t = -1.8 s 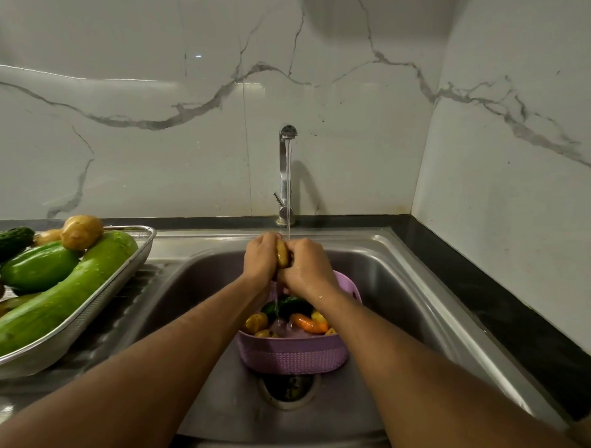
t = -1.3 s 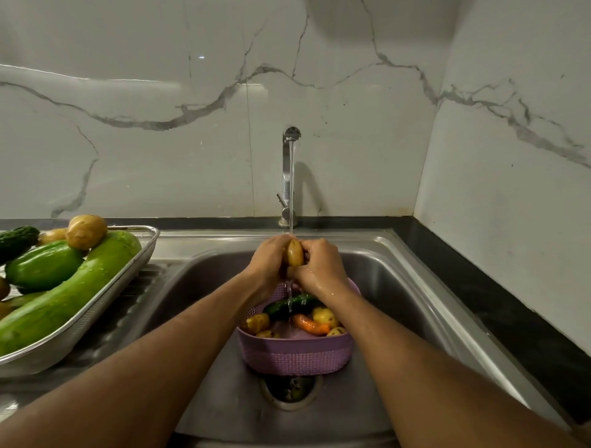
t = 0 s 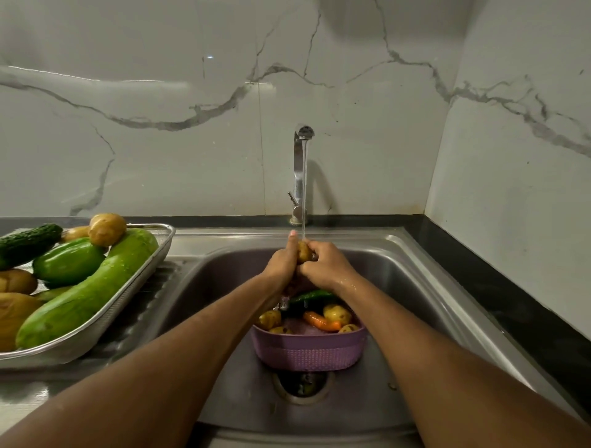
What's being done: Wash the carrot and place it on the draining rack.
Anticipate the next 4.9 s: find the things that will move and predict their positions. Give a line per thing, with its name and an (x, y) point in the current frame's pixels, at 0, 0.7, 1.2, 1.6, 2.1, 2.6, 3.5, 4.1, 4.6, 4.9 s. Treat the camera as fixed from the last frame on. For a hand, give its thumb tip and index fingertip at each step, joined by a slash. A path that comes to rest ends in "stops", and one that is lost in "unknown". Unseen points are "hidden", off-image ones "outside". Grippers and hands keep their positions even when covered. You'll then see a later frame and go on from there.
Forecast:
left hand: (292, 234)/(311, 262) (290, 243)/(305, 266) (298, 246)/(310, 272) (290, 243)/(310, 260) (282, 241)/(303, 265) (296, 234)/(307, 249) (298, 249)/(314, 258) (288, 239)/(307, 255) (304, 235)/(316, 255) (280, 239)/(297, 256)
right hand: (300, 271)/(294, 256) (306, 275)/(292, 262) (310, 279)/(297, 261) (306, 244)/(303, 248) (298, 246)/(295, 242) (304, 238)/(304, 244) (303, 251)/(294, 257) (298, 241)/(295, 254) (308, 237)/(305, 250) (298, 246)/(294, 248)

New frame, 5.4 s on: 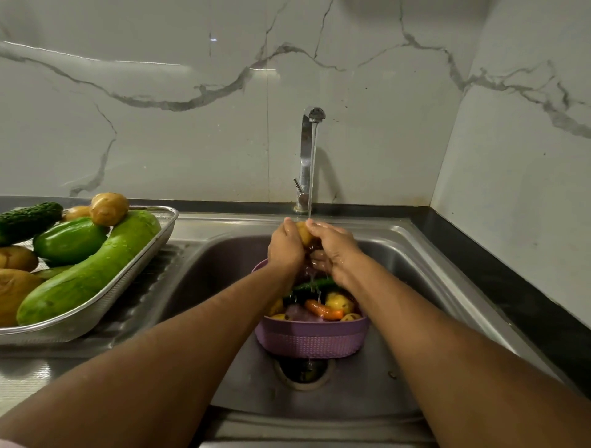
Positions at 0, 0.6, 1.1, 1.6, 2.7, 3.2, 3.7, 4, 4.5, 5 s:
round yellow-brown potato: (304, 234) (300, 231) (307, 233) (322, 248) (314, 255) (312, 254) (313, 240) (313, 241) (314, 242) (298, 252)
left hand: (287, 217)/(302, 233) (284, 222)/(302, 237) (289, 216)/(304, 229) (320, 226)/(321, 231) (307, 250)/(314, 243) (309, 239)/(308, 243) (318, 239)/(316, 236) (297, 226)/(303, 242) (308, 222)/(312, 246) (286, 244)/(298, 259)
right hand: (306, 225)/(303, 223) (302, 225)/(303, 223) (311, 223)/(307, 222) (325, 225)/(315, 232) (314, 256)/(307, 249) (311, 250)/(307, 241) (329, 232)/(312, 249) (321, 225)/(311, 243) (329, 222)/(315, 244) (308, 228)/(303, 252)

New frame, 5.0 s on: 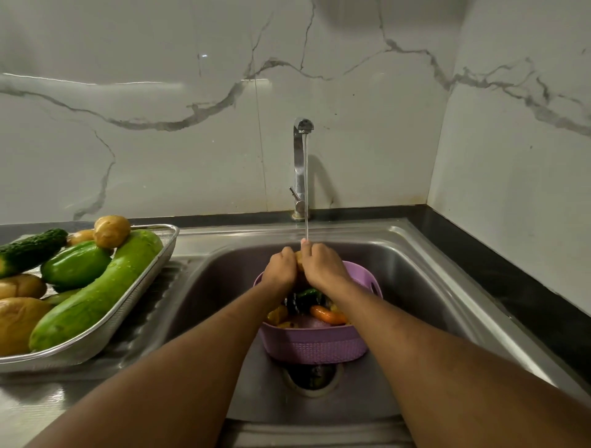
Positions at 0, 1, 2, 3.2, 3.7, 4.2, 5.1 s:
round yellow-brown potato: (299, 260) (305, 253) (311, 249) (314, 257) (321, 261) (319, 257) (292, 252)
left hand: (287, 252)/(300, 266) (291, 243)/(305, 262) (292, 231)/(308, 259) (308, 232)/(315, 242) (308, 233)/(317, 254) (311, 229)/(320, 248) (298, 271)/(294, 235)
right hand: (307, 235)/(304, 259) (316, 226)/(317, 257) (305, 263)/(314, 239) (318, 225)/(313, 246) (326, 228)/(322, 257) (326, 223)/(321, 250) (319, 262)/(319, 282)

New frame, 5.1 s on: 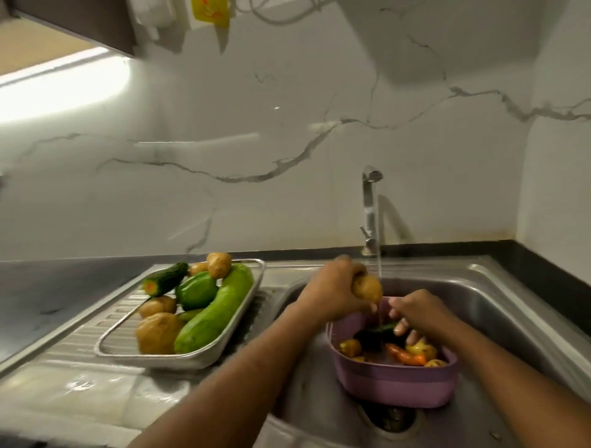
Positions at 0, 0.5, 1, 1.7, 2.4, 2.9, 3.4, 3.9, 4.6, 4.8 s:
round yellow-brown potato: (367, 288) (198, 284) (199, 303) (193, 304) stops
small yellow potato: hidden hidden hidden hidden (397, 329) (385, 294) (383, 291) (377, 284) (374, 279) (376, 279)
left hand: (374, 306)/(368, 272) (202, 288)/(207, 266) (209, 304)/(225, 267) (395, 369)/(403, 368) (392, 333)/(396, 317) (381, 292)/(388, 287) (378, 282)/(387, 282) (370, 279)/(378, 280) (370, 278)/(374, 272) (372, 279)/(377, 272)
right hand: (393, 299)/(394, 319) (396, 317)/(395, 325) (400, 319)/(399, 326) (399, 322)/(404, 331) (398, 291)/(394, 304) (381, 277)/(383, 281) (382, 277)/(376, 282) (377, 275)/(369, 277) (378, 271)/(375, 270) (379, 271)/(379, 268)

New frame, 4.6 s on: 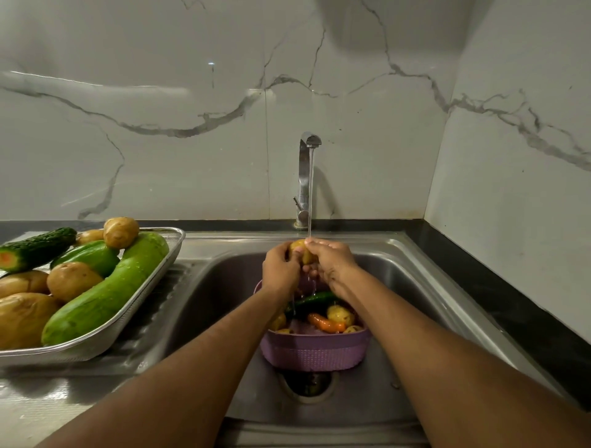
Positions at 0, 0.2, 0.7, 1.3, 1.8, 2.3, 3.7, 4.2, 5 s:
left hand: (298, 250)/(303, 244) (300, 251)/(305, 244) (296, 250)/(297, 241) (295, 248)/(297, 239) (302, 243)/(308, 241) (295, 240)/(303, 246) (287, 241)/(300, 248) (287, 238)/(307, 257) (295, 242)/(306, 251)
right hand: (307, 243)/(304, 242) (308, 243)/(308, 240) (305, 241)/(306, 233) (309, 240)/(306, 233) (310, 232)/(311, 237) (308, 238)/(303, 241) (296, 242)/(295, 256) (313, 223)/(307, 251) (300, 239)/(293, 252)

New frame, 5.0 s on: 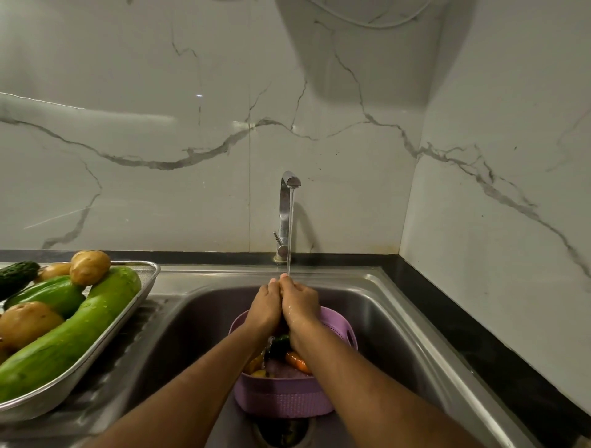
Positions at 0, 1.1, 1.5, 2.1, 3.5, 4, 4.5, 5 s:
small yellow potato: hidden (280, 279) (290, 285) (287, 288) hidden (293, 293) (295, 291) hidden
left hand: (274, 278)/(285, 287) (283, 275)/(296, 279) (294, 270)/(293, 277) (286, 276)/(291, 277) (286, 278)/(287, 277) (285, 278)/(291, 273) (287, 287)/(293, 279) (288, 306)/(293, 293)
right hand: (279, 275)/(271, 288) (285, 273)/(284, 267) (290, 271)/(287, 273) (290, 273)/(289, 267) (296, 274)/(287, 276) (294, 276)/(294, 272) (292, 278)/(290, 280) (288, 285)/(282, 291)

